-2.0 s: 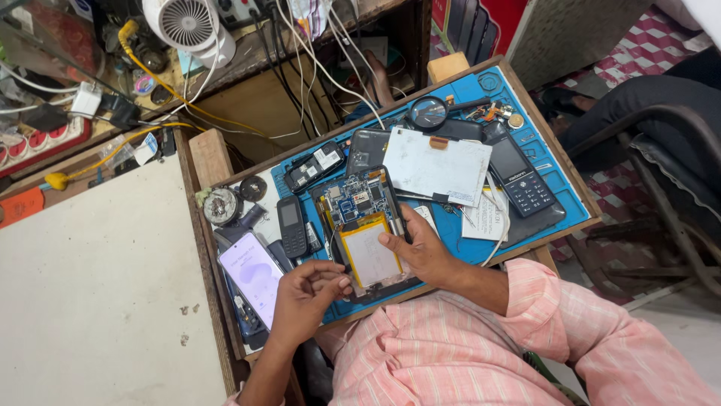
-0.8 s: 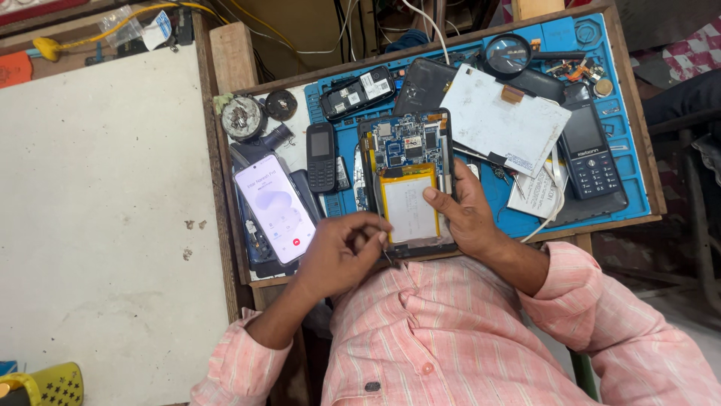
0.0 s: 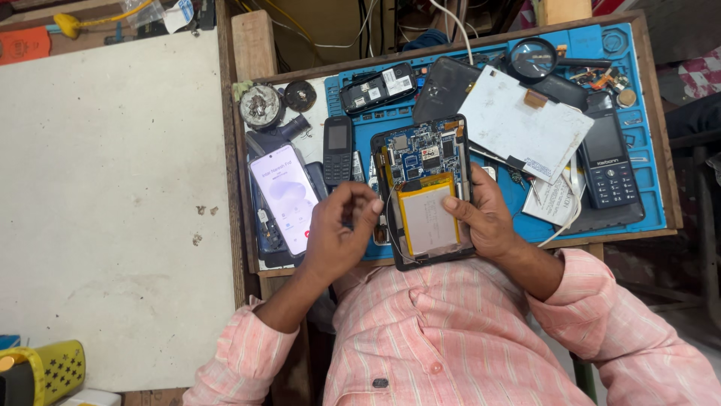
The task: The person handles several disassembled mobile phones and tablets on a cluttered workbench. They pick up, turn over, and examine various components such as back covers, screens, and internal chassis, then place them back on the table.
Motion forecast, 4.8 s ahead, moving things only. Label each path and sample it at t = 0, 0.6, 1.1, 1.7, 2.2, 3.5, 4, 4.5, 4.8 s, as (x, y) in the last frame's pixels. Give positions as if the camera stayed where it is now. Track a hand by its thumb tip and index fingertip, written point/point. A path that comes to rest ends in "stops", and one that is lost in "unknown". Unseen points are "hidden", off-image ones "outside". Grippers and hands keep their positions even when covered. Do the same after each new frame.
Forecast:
left hand: (381, 203)/(374, 200) (384, 210)/(382, 196) (372, 205)/(382, 193) (371, 209)/(380, 195) (374, 211)/(380, 198) (390, 213)/(376, 197) (390, 208)/(384, 177) (396, 222)/(381, 170) (397, 237)/(377, 169)

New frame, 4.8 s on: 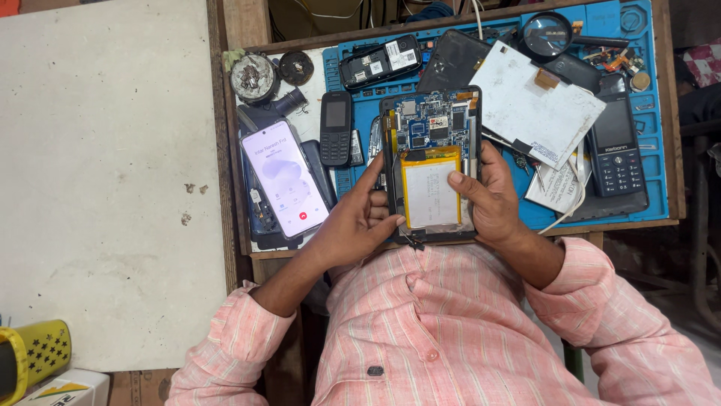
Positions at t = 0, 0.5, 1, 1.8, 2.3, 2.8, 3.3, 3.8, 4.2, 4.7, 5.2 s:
open black tablet with yellow-edged battery: (430, 167) (429, 166) (429, 166) (431, 163) (433, 162) (435, 162) (571, 110) (620, 110) (649, 102) outside outside
left hand: (397, 221)/(378, 149) (398, 222)/(379, 151) (392, 225)/(410, 225) (416, 236)/(408, 226) (416, 254)/(416, 223) (421, 245)/(410, 209) (402, 228)/(400, 156) (405, 238)/(417, 173) (405, 237)/(417, 173) (427, 214)/(438, 129) (478, 140)/(542, 42)
right hand: (453, 175)/(453, 148) (451, 175)/(449, 149) (451, 172)/(449, 149) (452, 172)/(452, 147) (456, 170)/(454, 144) (455, 172)/(455, 147) (596, 133)/(590, 93) (636, 139)/(639, 96) (660, 135)/(671, 90) outside outside

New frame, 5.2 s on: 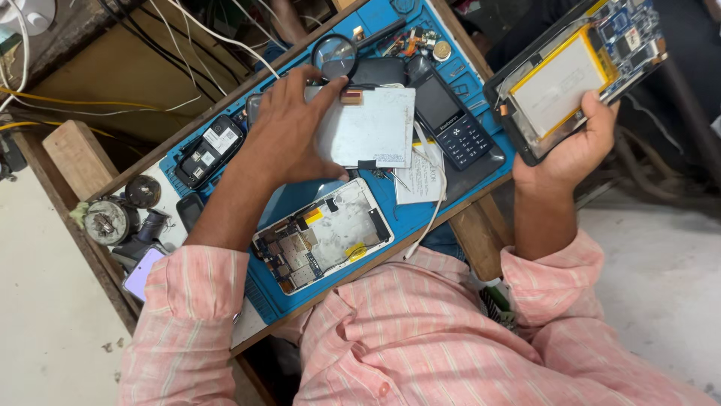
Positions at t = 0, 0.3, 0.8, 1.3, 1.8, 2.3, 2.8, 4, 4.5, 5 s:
open black tablet with yellow-edged battery: (577, 74) (570, 71) (548, 69) (525, 69) (520, 90) (520, 84) (515, 83) (485, 76) (448, 93) (397, 122)
silver-backed LCD panel: (351, 129) (345, 142) (334, 198) (235, 121) (149, 122) (327, 163) (233, 145) (245, 151) stops
black UbiSlate back cover: (304, 126) (296, 143) (287, 202) (231, 166) (193, 182) (298, 227) (319, 206) (290, 200) (233, 214) (217, 254)
left hand: (339, 182)/(340, 80) (338, 192)/(325, 98) (333, 245)/(302, 161) (190, 216)/(250, 152) (97, 190)/(205, 136) (327, 231)/(291, 150) (250, 193)/(188, 126) (227, 244)/(233, 217) (184, 245)/(182, 234) (152, 175)/(167, 165)
right hand: (594, 99)/(601, 61) (586, 94)/(596, 48) (566, 89)/(573, 48) (560, 87)/(552, 46) (570, 99)/(529, 65) (549, 102)/(556, 50) (541, 104)/(548, 60) (506, 98)/(512, 64) (466, 112)/(477, 69) (416, 134)/(416, 99)

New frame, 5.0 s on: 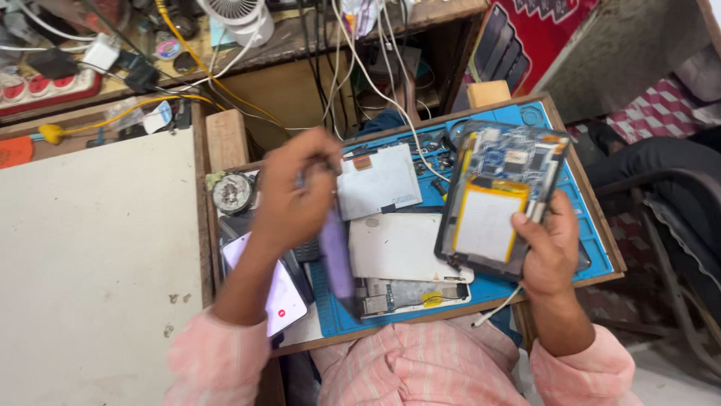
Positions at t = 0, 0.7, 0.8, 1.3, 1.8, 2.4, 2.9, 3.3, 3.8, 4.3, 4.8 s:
open black tablet with yellow-edged battery: (502, 201) (462, 217) (465, 219) (442, 226) (433, 262) (426, 265) (415, 261) (278, 235) (243, 255) (239, 259) (278, 267)
black UbiSlate back cover: (335, 248) (443, 222) (445, 222) (434, 225) (430, 261) (424, 259) (533, 233) (499, 230) (471, 244) stops
white tablet back cover: (410, 247) (410, 247) (410, 247) (410, 247) (410, 247) (410, 247) (410, 247) (410, 247) (367, 243) (404, 186) (416, 200)
left hand: (321, 168)/(337, 166) (460, 139)/(455, 128) (464, 140)/(456, 130) (420, 208)/(440, 195) (411, 252)/(448, 238) (391, 227)/(440, 221) (366, 218)/(440, 203) (199, 247)/(257, 193) (169, 279)/(226, 215) (160, 281)/(217, 220) (208, 264)/(282, 218)
right hand: (518, 215)/(525, 188) (492, 219)/(470, 197) (495, 217)/(475, 194) (466, 230)/(453, 199) (446, 307)/(430, 210) (440, 266)/(444, 201) (575, 170)/(581, 164) (494, 177)/(495, 160) (441, 268)/(433, 254) (483, 192)/(482, 183) (501, 177)/(484, 171)

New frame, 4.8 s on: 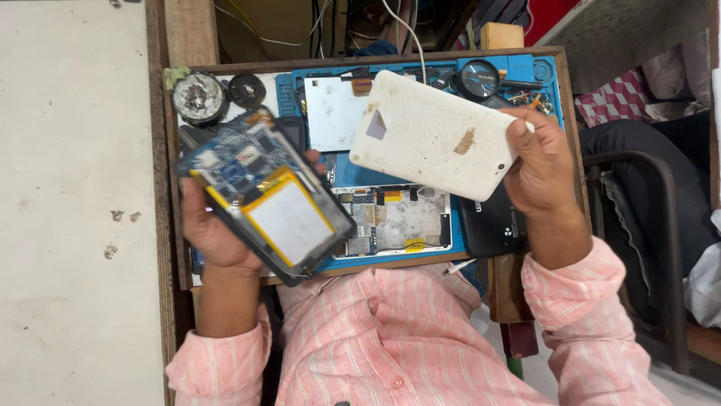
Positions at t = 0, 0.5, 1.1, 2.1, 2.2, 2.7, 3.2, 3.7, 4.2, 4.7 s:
open black tablet with yellow-edged battery: (266, 196) (181, 181) (110, 193) (295, 200) (288, 201) (239, 189) (255, 186) (258, 190) (253, 189) (267, 188)
silver-backed LCD panel: (355, 113) (355, 113) (355, 113) (352, 106) (358, 106) (431, 145) (410, 122) (493, 160) (476, 143) (356, 165)
white tablet back cover: (440, 135) (465, 121) (421, 188) (383, 204) stops
left hand: (177, 182)/(272, 137) (54, 209)/(144, 131) outside/(20, 151) (219, 189)/(304, 144) (212, 193)/(298, 145) (130, 203)/(218, 131) (146, 182)/(233, 127) (150, 188)/(242, 131) (142, 187)/(227, 128) (184, 183)/(245, 124)
right hand: (522, 124)/(500, 116) (540, 110)/(524, 109) (471, 154)/(460, 151) (387, 150)/(372, 74) (395, 149)/(388, 68) (460, 200)/(476, 132) (437, 174)/(466, 114) (499, 203)/(537, 164) (484, 195)/(528, 150) (387, 210)/(412, 158)

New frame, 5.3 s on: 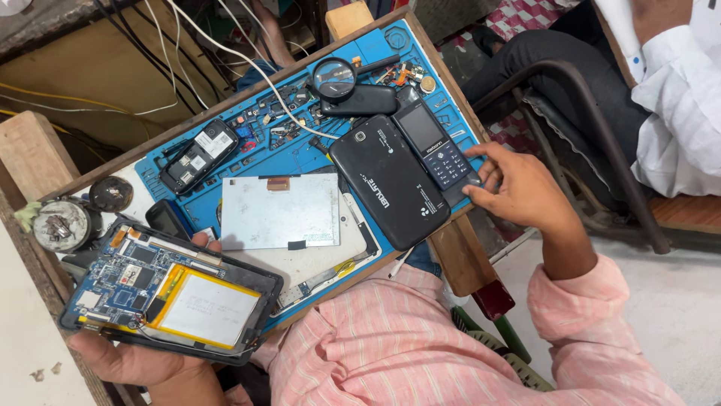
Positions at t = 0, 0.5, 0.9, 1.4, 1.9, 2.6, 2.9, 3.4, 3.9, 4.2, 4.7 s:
open black tablet with yellow-edged battery: (175, 291) (176, 288) (179, 289) (209, 279) (249, 286) (249, 288) (252, 291) (255, 291) (250, 288) (244, 293) (237, 299)
dark gray back cover with oval speaker grille: (437, 158) (456, 131) (482, 121) (455, 122) (324, 196) (300, 214) (303, 215) (311, 211) (311, 211) (311, 211) (312, 203)
left hand: (69, 342)/(127, 242) (74, 336)/(133, 241) (81, 332)/(142, 241) (121, 308)/(189, 221) (178, 308)/(219, 252) (163, 304)/(239, 233) (165, 306)/(242, 234) (171, 301)/(247, 234) (164, 302)/(245, 233) (149, 315)/(228, 226) (141, 313)/(224, 230)
right hand: (471, 190)/(472, 157) (500, 146)/(499, 137) (537, 138)/(538, 132) (526, 140)/(518, 133) (380, 207)/(376, 190) (272, 225)/(260, 198) (260, 214)/(259, 202) (284, 149)/(286, 149) (307, 133)/(299, 125) (384, 158)/(366, 154) (391, 180)/(309, 201)

